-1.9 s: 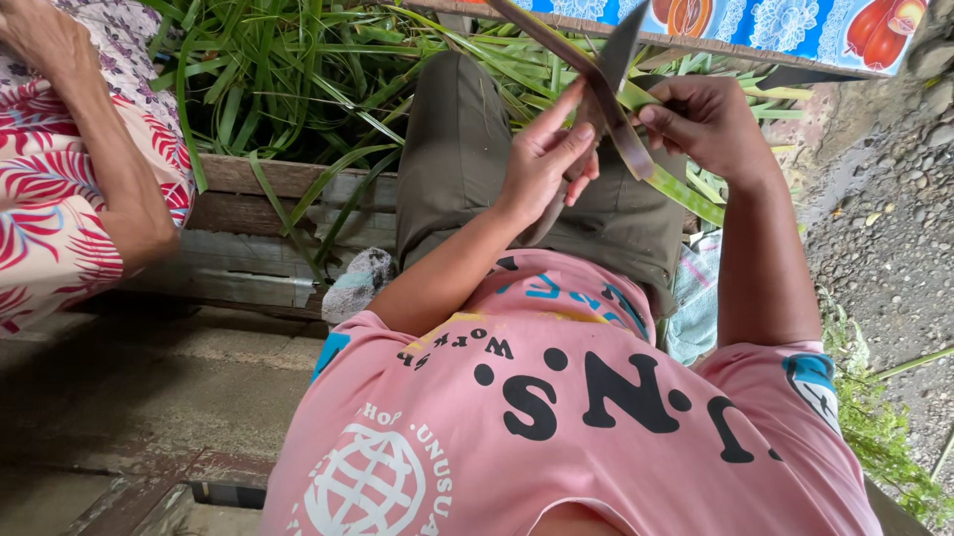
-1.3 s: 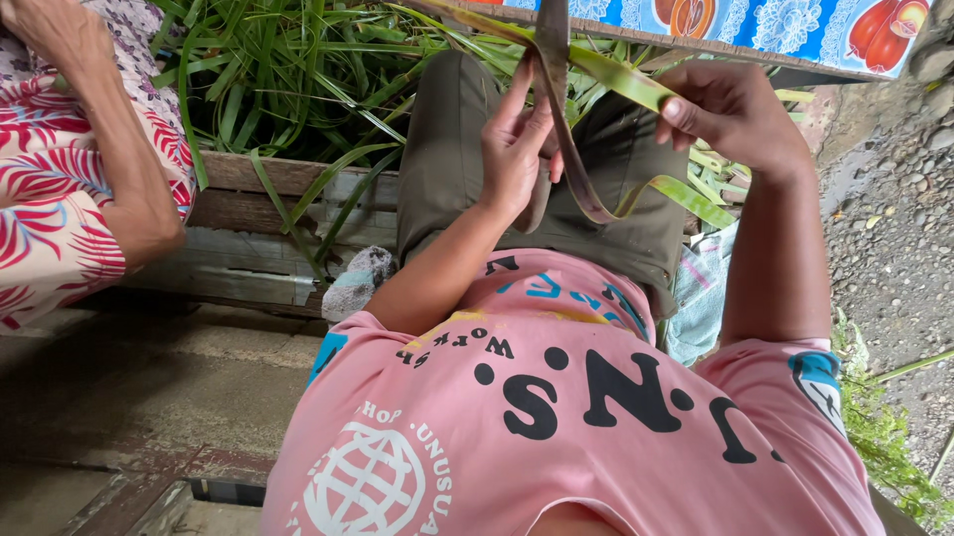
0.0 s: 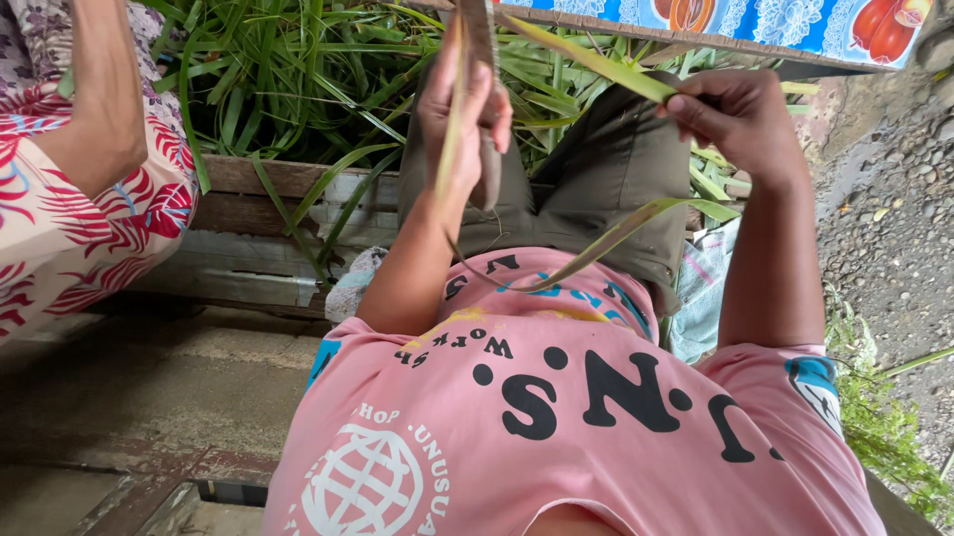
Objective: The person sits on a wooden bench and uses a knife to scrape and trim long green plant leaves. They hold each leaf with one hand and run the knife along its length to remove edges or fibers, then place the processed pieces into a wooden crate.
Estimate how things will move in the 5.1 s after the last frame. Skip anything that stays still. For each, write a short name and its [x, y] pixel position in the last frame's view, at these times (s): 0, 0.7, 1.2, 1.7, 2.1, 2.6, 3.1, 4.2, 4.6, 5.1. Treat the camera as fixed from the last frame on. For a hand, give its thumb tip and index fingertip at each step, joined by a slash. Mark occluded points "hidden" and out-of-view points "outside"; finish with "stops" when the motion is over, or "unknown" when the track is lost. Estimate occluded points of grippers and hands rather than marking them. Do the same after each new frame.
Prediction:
large knife with serrated spine: [481, 74] [410, 211] [539, 187] [523, 93] [555, 84] [488, 66] [614, 119] [623, 173] [625, 155] [644, 155]
long green palm leaf with thin midrib: [604, 64] [783, 41] [707, 38] [587, 91] [647, 58] [600, 87] [621, 103] [562, 78] [604, 81] [613, 80]
left hand: [485, 74]/[455, 15] [408, 217]/[442, 192] [528, 208]/[541, 166] [514, 118]/[509, 46] [553, 104]/[542, 12] [499, 6]/outside [602, 138]/[623, 95] [612, 183]/[636, 144] [621, 159]/[642, 152] [643, 167]/[667, 112]
right hand: [668, 104]/[662, 107] [791, 79]/[766, 64] [722, 76]/[715, 57] [659, 158]/[664, 164] [681, 125]/[684, 134] [680, 198]/[666, 195] [649, 159]/[619, 158] [656, 167]/[680, 196] [659, 150]/[655, 169] [676, 153]/[672, 138]

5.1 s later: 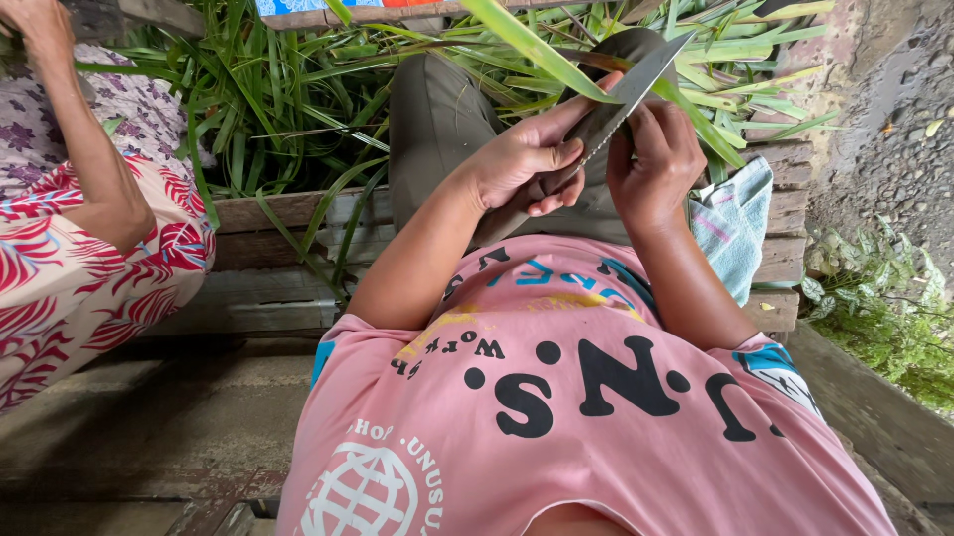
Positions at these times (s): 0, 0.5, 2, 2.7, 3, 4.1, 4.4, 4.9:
large knife with serrated spine: [593, 131] [591, 131] [487, 32] [582, 67] [580, 53] [564, 58] [528, 42] [490, 40]
long green palm leaf with thin midrib: [552, 60] [562, 60] [587, 64] [570, 35] [572, 37] [588, 43] [590, 60] [577, 56]
left hand: [588, 145]/[613, 81] [587, 143]/[606, 90] [501, 22]/outside [578, 94]/[571, 34] [574, 85]/[566, 25] [567, 78]/[542, 5] [534, 63]/outside [497, 55]/[468, 1]
right hand: [633, 121]/[624, 106] [622, 129]/[615, 126] [681, 168]/[678, 154] [597, 60]/[599, 69] [634, 78]/[625, 81] [627, 42]/[608, 39] [633, 58]/[623, 50] [652, 79]/[647, 60]

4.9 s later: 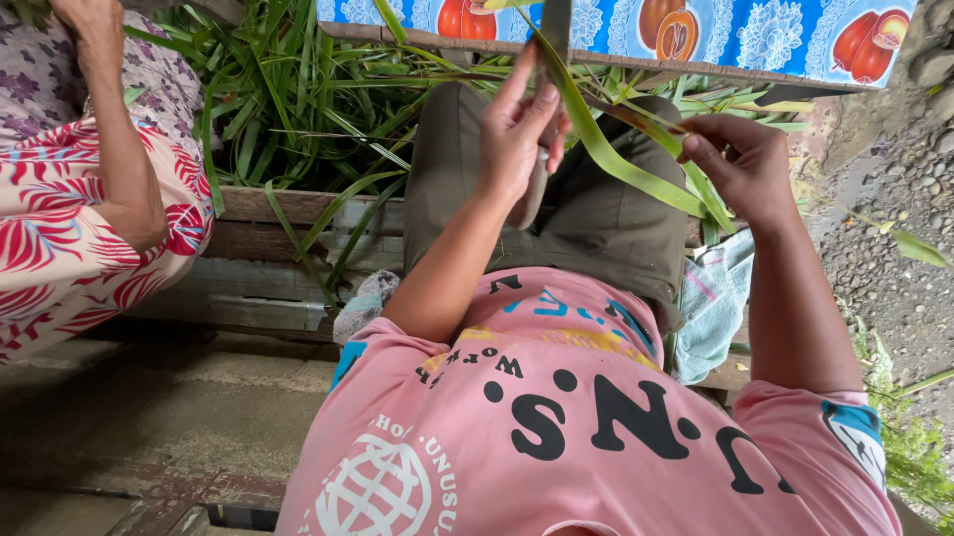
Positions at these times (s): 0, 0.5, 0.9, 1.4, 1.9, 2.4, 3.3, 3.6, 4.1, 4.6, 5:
large knife with serrated spine: [549, 82] [619, 111] [552, 78] [534, 77] [449, 70] [633, 162] [582, 71] [640, 142] [561, 86] [620, 142] [637, 190]
long green palm leaf with thin midrib: [619, 110] [613, 83] [608, 96] [615, 94] [724, 135] [724, 121] [724, 95] [646, 74] [624, 128] [672, 130] [631, 114]
left hand: [553, 97]/[536, 45] [611, 142]/[602, 84] [555, 95]/[537, 43] [538, 90]/[514, 35] [452, 63]/[416, 19] [621, 183]/[627, 110] [587, 75]/[594, 41] [637, 153]/[650, 92] [572, 74]/[566, 9] [616, 156]/[625, 83] [634, 200]/[653, 143]
right hand: [684, 142]/[680, 125] [648, 108]/[634, 113] [670, 134]/[663, 134] [675, 134]/[665, 134] [754, 121]/[743, 129] [670, 140]/[647, 129] [733, 127]/[714, 128] [665, 116]/[654, 127] [642, 212]/[651, 185] [648, 195]/[660, 148] [676, 180]/[660, 210]

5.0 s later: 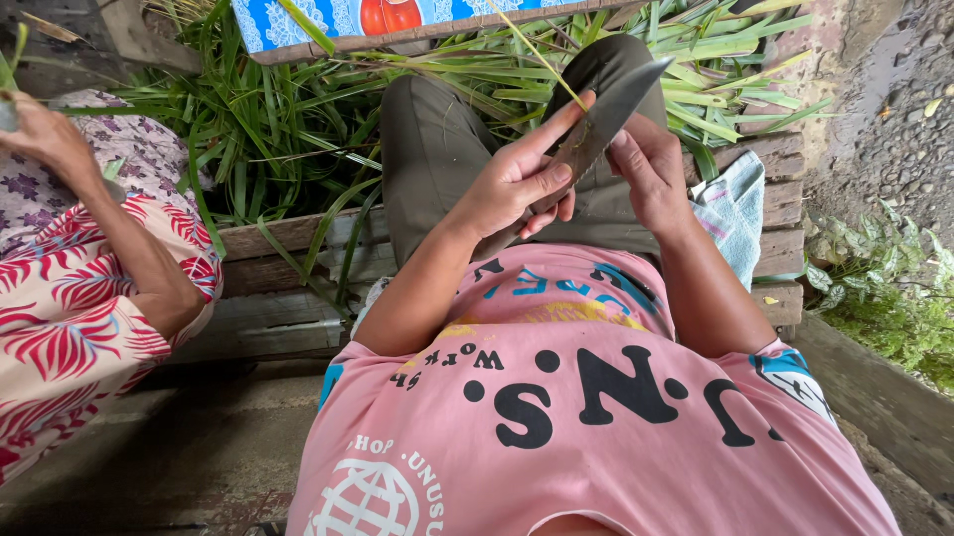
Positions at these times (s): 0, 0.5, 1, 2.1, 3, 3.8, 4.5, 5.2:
large knife with serrated spine: [577, 152] [578, 156] [576, 137] [527, 98] [571, 142] [481, 90] [498, 98] [562, 133]
long green palm leaf with thin midrib: [555, 71] [544, 79] [547, 69] [577, 108] [565, 70] [602, 106] [604, 87] [620, 106]
left hand: [573, 164]/[585, 97] [574, 170]/[588, 103] [574, 151]/[586, 90] [527, 114]/[523, 49] [573, 151]/[571, 82] [484, 91]/[459, 21] [500, 103]/[476, 29] [558, 151]/[560, 76]
right hand: [616, 131]/[614, 165] [602, 137]/[606, 156] [617, 136]/[604, 126] [634, 176]/[615, 173] [619, 133]/[609, 135] [710, 195]/[696, 197] [677, 140]/[668, 142] [646, 117]/[639, 111]

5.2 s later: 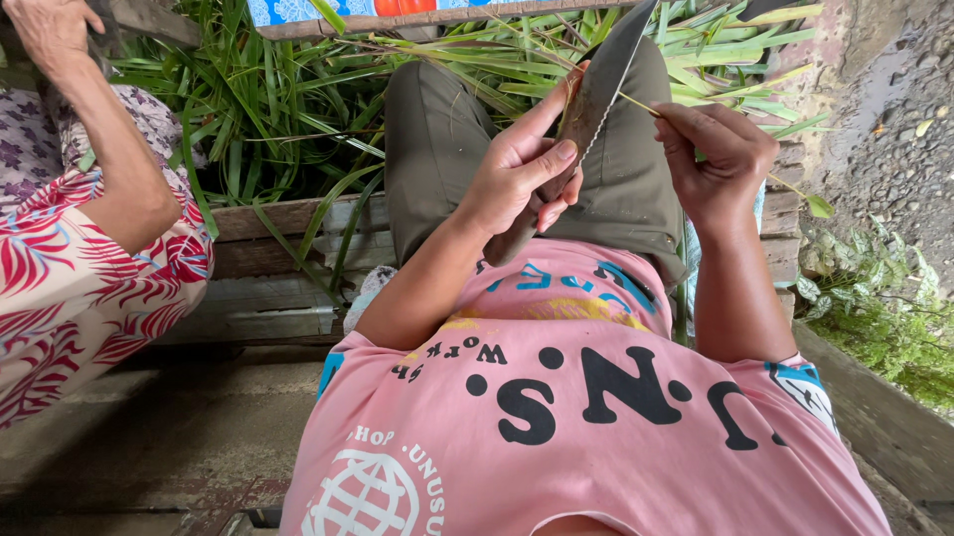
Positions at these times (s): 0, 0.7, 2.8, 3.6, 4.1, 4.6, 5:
large knife with serrated spine: [580, 127] [513, 94] [484, 95] [549, 109] [553, 139] [532, 124] [481, 97]
long green palm leaf with thin midrib: [638, 103] [628, 95] [647, 76] [505, 63] [546, 69] [548, 114] [538, 136]
left hand: [575, 144]/[581, 68] [514, 101]/[493, 27] [480, 101]/[495, 21] [547, 134]/[536, 71] [545, 157]/[547, 85] [526, 139]/[529, 83] [485, 100]/[465, 40]
right hand: [663, 116]/[657, 109] [698, 120]/[690, 121] outside/[947, 131] [584, 130]/[551, 103] [565, 134]/[569, 168] [571, 163]/[559, 167] [579, 191]/[566, 196]

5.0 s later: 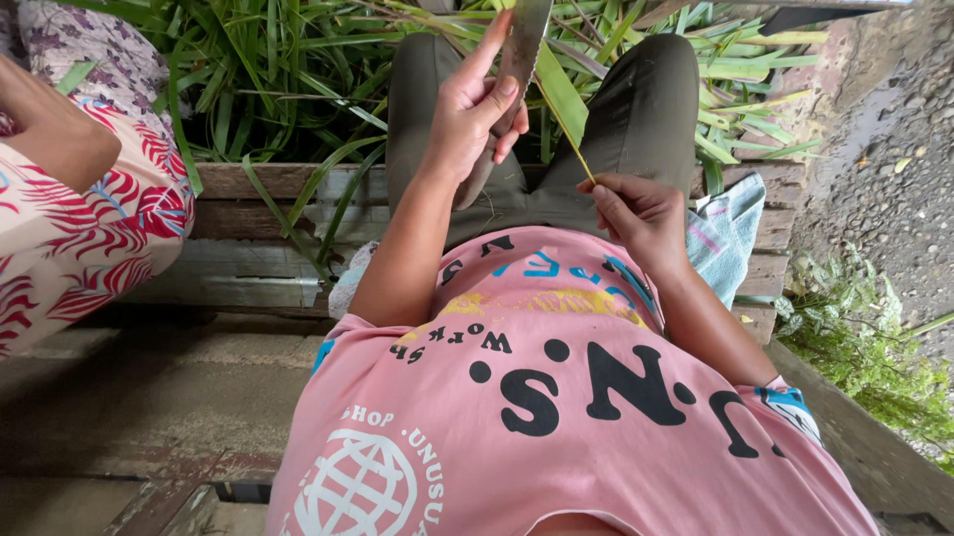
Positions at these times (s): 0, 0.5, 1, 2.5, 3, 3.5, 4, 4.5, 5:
large knife with serrated spine: [511, 77] [573, 148] [564, 126] [586, 159] [561, 120] [592, 163] [556, 114] [561, 142] [485, 84]
long green palm leaf with thin midrib: [563, 127] [583, 79] [573, 106] [595, 88] [590, 126] [583, 97] [577, 123] [601, 134] [561, 127]
left hand: [516, 81]/[503, 16] [564, 154]/[581, 88] [551, 133]/[568, 91] [580, 167]/[599, 99] [552, 132]/[561, 76] [584, 174]/[599, 120] [548, 130]/[560, 80] [552, 156]/[561, 91] [485, 105]/[481, 42]
right hand: [599, 187]/[584, 191] [603, 135]/[595, 159] [598, 145]/[590, 164] [614, 130]/[605, 151] [609, 158]/[594, 168] [612, 146]/[603, 168] [605, 169]/[590, 178] [615, 165]/[606, 178] [608, 190]/[596, 205]

